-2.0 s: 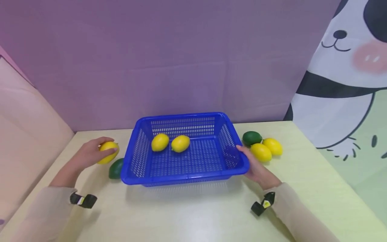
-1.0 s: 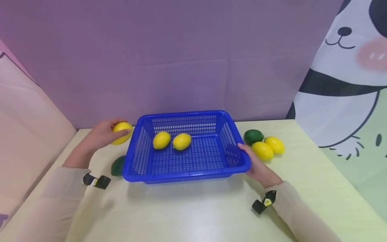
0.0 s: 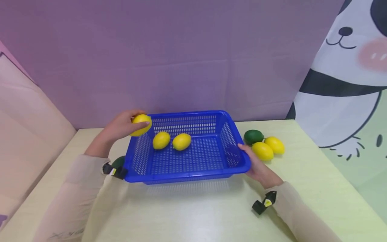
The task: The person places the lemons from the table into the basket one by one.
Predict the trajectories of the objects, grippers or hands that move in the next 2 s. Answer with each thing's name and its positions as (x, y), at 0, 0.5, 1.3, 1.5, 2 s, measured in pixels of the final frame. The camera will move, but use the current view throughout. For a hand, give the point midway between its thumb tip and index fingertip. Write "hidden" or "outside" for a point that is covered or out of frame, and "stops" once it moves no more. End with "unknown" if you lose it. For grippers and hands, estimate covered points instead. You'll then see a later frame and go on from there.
yellow lemon: (141, 125) (151, 122) (165, 120) (171, 120) (181, 123)
left hand: (149, 119) (159, 116) (174, 114) (179, 115) (190, 119)

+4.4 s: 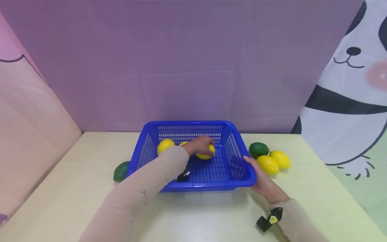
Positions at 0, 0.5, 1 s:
left hand: (216, 151) (214, 147) (213, 140)

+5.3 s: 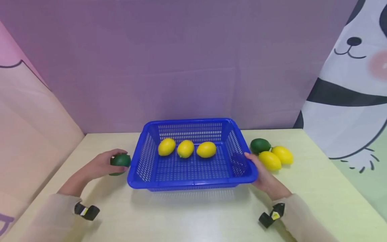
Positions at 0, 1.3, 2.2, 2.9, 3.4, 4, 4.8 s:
dark green lemon: (120, 163) (135, 137) (168, 130) (184, 134) (194, 145) (201, 153) (200, 161)
left hand: (129, 161) (144, 135) (176, 129) (192, 134) (202, 146) (208, 154) (206, 164)

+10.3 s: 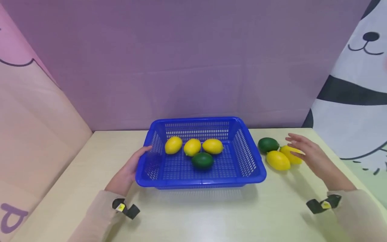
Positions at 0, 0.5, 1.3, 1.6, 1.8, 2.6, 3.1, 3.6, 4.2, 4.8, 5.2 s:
yellow lemon: (292, 155) (292, 155) (292, 154) (293, 155) (295, 155) (296, 148) (293, 143) (285, 138) (274, 132) (258, 121) (244, 119)
right hand: (290, 137) (292, 145) (288, 147) (290, 148) (292, 149) (294, 141) (290, 137) (282, 131) (271, 124) (255, 114) (240, 113)

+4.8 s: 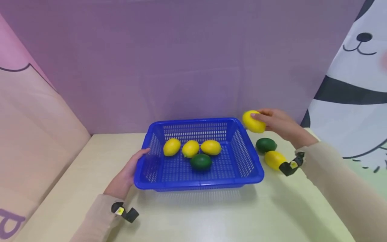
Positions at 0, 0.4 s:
yellow lemon: (254, 122) (240, 120)
right hand: (252, 115) (237, 114)

